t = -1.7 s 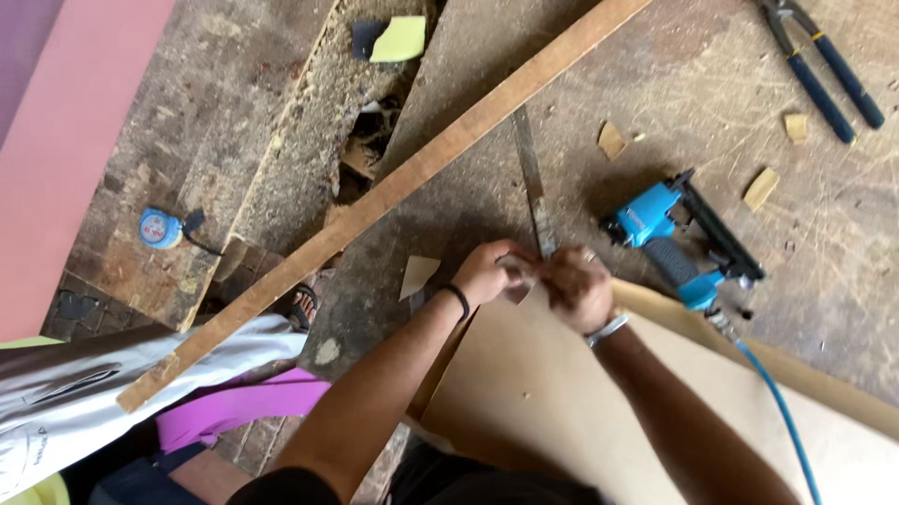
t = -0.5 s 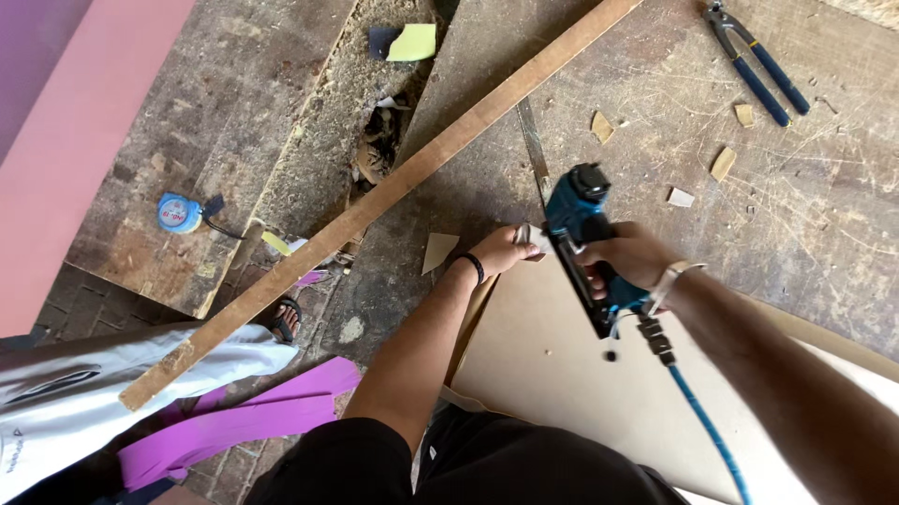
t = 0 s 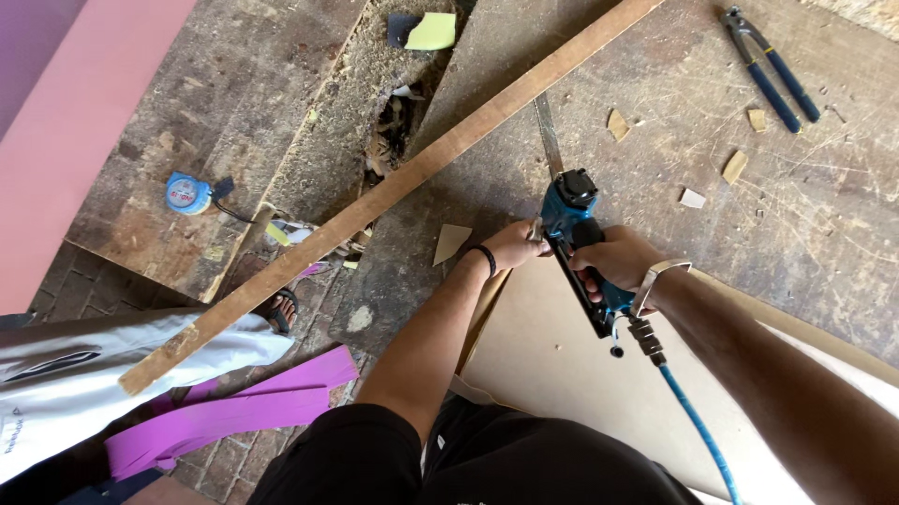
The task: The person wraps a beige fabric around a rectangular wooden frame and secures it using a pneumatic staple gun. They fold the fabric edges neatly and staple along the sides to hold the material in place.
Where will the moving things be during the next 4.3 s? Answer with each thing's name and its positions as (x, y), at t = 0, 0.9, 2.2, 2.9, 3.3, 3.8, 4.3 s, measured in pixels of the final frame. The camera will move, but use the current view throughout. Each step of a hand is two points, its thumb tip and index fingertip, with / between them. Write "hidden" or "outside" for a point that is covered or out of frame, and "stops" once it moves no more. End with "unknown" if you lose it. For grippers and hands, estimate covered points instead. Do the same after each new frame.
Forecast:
blue pneumatic staple gun: (586, 250) (669, 316) (678, 313) (604, 252) (613, 256) (882, 498) outside
wooden panel wrapped in beige fabric: (674, 400) (688, 380) (702, 378) (701, 377) (713, 382) (725, 395) (790, 405)
left hand: (549, 246)/(558, 235) (532, 264)/(529, 260) (575, 255)/(564, 238) (575, 261)/(559, 230) (568, 264)/(544, 211) (534, 215)/(518, 178) (837, 380)/(849, 363)
right hand: (571, 260)/(579, 269) (528, 236)/(543, 272) (649, 330)/(679, 307) (599, 274)/(613, 283) (599, 278)/(612, 289) (825, 483)/(832, 492) outside

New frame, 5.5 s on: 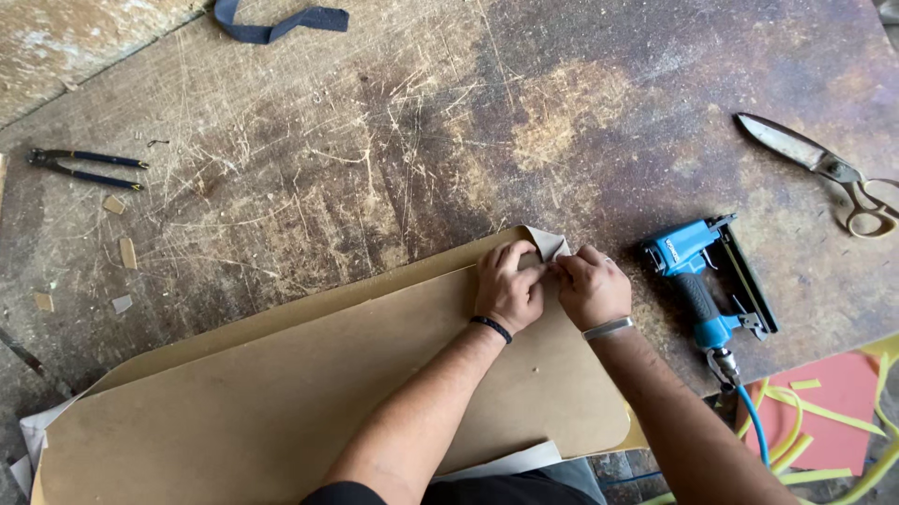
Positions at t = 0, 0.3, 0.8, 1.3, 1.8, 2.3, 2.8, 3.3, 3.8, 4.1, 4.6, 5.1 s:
blue pneumatic staple gun: (705, 278) (705, 278) (670, 277) (607, 272) (603, 282) (683, 249) (677, 253) (662, 242) (613, 251) (573, 254) (632, 263) (690, 277)
wooden panel wrapped in beige fabric: (337, 393) (313, 397) (283, 421) (273, 425) (285, 436) (307, 421) (304, 420) (293, 410) (280, 415) (270, 418) (284, 428) (302, 414)
left hand: (529, 277)/(539, 263) (530, 271)/(549, 252) (515, 282)/(530, 269) (521, 290)/(530, 271) (508, 287)/(512, 264) (518, 248)/(524, 241) (519, 247)/(531, 249) (533, 273)/(538, 255) (542, 283)/(532, 256) (536, 277)/(530, 259) (530, 274)/(532, 280) (529, 302)/(534, 289)
right hand: (557, 267)/(555, 262) (545, 284)/(546, 274) (654, 309)/(695, 272) (621, 300)/(641, 288) (616, 306)/(633, 294) (661, 280)/(690, 229) (541, 261)/(543, 260) (641, 281)/(677, 233) (601, 264)/(620, 269) (558, 266)/(583, 275) (607, 269)/(631, 273) (662, 346)/(667, 321)

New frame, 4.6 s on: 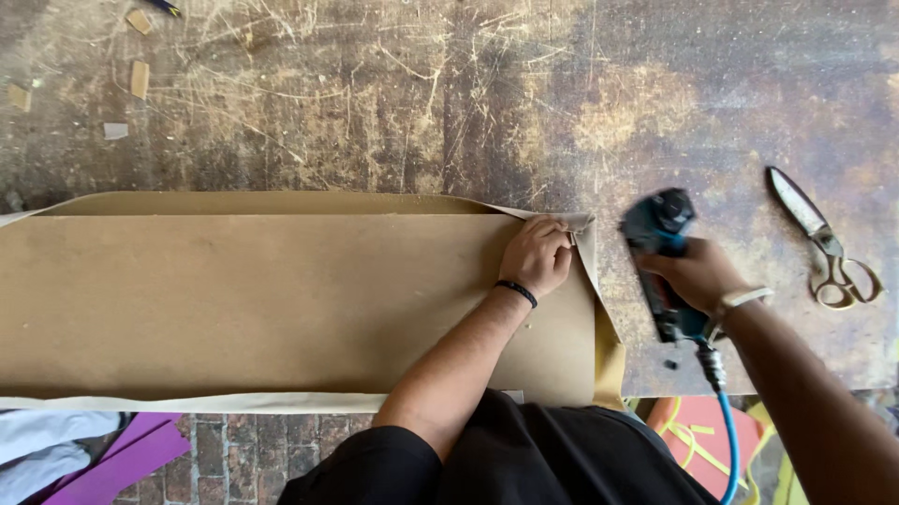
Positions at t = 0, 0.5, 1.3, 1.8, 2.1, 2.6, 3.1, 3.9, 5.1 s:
blue pneumatic staple gun: (666, 260) (704, 289) (704, 289) (704, 289) (704, 289) (697, 275) (692, 361) (715, 367) (636, 377)
wooden panel wrapped in beige fabric: (288, 306) (305, 299) (298, 289) (309, 293) (297, 288) (298, 291) (313, 296) (314, 297) (304, 294)
left hand: (562, 240)/(560, 246) (548, 266)/(558, 255) (577, 343)/(553, 289) (566, 352)/(563, 298) (567, 391)/(565, 312) (566, 353)/(571, 312) (571, 354)/(561, 352) (566, 350)/(563, 341) (564, 340)/(556, 339)
right hand: (639, 258)/(655, 268) (646, 341)/(658, 321) (573, 379)/(568, 397) (563, 383)/(564, 398) (544, 348)/(547, 362) (653, 305)/(700, 273) (669, 380)/(681, 348) (695, 379)/(715, 354) (633, 387)/(635, 370)

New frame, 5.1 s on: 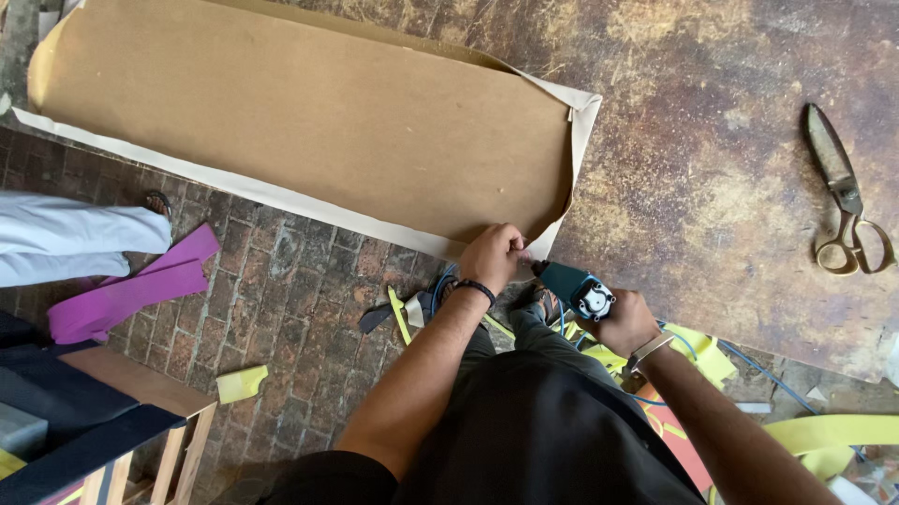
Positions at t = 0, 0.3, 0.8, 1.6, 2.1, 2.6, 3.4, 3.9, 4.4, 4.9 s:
blue pneumatic staple gun: (579, 292) (573, 288) (689, 269) (682, 311) stops
wooden panel wrapped in beige fabric: (302, 123) (301, 124) (310, 127) (312, 131) (180, 151) (123, 183) (268, 90) (257, 161) (225, 140) (184, 168)
left hand: (524, 247)/(516, 243) (520, 246)/(514, 244) (525, 256)/(515, 245) (452, 285)/(459, 281) (452, 297)/(451, 302) (327, 192)/(209, 211) (361, 180)/(283, 94) (292, 199)/(274, 130) (245, 272)/(321, 252) (276, 360)/(209, 320)
right hand: (579, 317)/(588, 305) (573, 312)/(587, 302) (667, 289)/(691, 284) (595, 297)/(615, 250) (535, 345)/(526, 303) (473, 361)/(453, 297) (376, 436)/(399, 415) (288, 348)/(319, 342) (278, 292)/(302, 314) (238, 309)/(268, 317)

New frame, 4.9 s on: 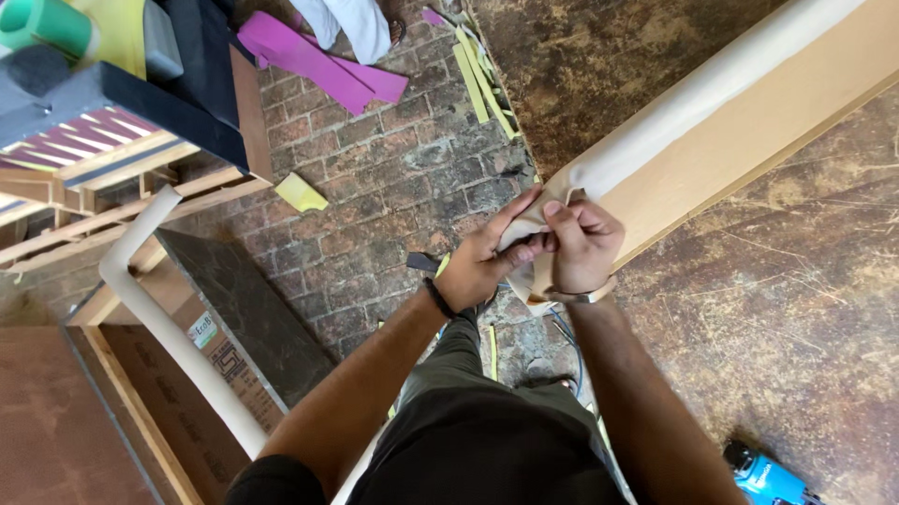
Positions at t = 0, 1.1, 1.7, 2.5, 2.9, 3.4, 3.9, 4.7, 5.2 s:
blue pneumatic staple gun: (770, 480) (770, 480) (733, 468) (641, 315) (608, 295) (648, 285) (678, 283) (653, 262) (623, 282)
wooden panel wrapped in beige fabric: (716, 126) (705, 141) (733, 139) (691, 150) (699, 138) (712, 146) (738, 120) (709, 130) (691, 134)
left hand: (538, 257)/(535, 187) (533, 224)/(544, 182) (563, 255)/(566, 186) (552, 245)/(552, 174) (540, 252)/(556, 171) (581, 182)/(611, 144) (592, 236)/(618, 152) (542, 290)/(570, 171) (536, 277)/(559, 182)
right hand: (559, 204)/(558, 229) (545, 231)/(541, 253) (698, 447)/(760, 445) (617, 345)/(637, 330) (582, 322)/(601, 287) (624, 312)/(647, 278) (649, 306)/(676, 268) (621, 288)/(645, 253) (595, 312)/(609, 274)

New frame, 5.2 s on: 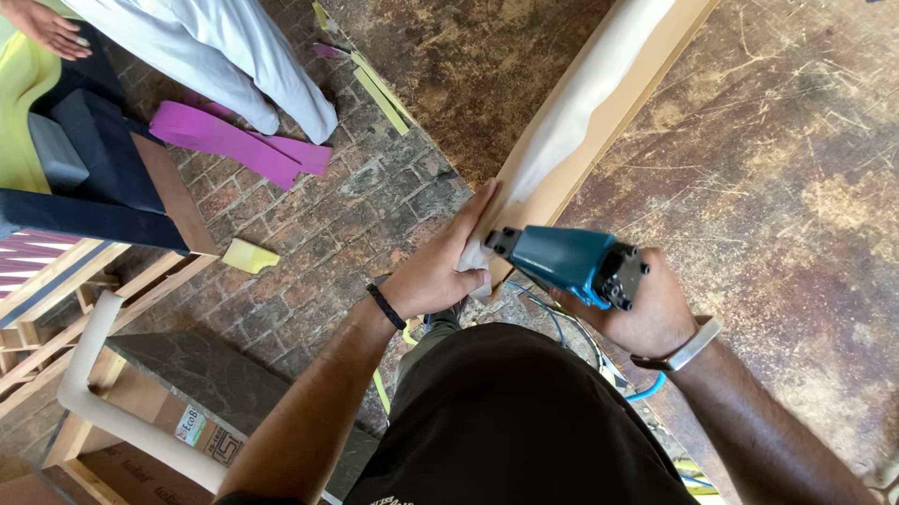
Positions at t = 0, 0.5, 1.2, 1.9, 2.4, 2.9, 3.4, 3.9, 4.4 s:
blue pneumatic staple gun: (569, 267) (620, 248) (701, 349) stops
wooden panel wrapped in beige fabric: (597, 112) (598, 104) (580, 84) (560, 32) (646, 111) (678, 126) (612, 113) (512, 75) (518, 71)
left hand: (492, 277)/(490, 182) (496, 279)/(486, 177) (547, 143)/(547, 94) (463, 72)/(498, 40) (459, 142)/(506, 100) (628, 108)/(614, 47) (532, 40)/(543, 20) (644, 185)/(644, 166) (685, 211)/(677, 213)
right hand: (552, 299)/(557, 259) (604, 279)/(623, 273) (630, 335)/(678, 327) (524, 275)/(545, 270) (662, 265)/(691, 262) (837, 198)/outside (799, 188)/(809, 218) (640, 228)/(661, 233) (583, 194)/(587, 213)

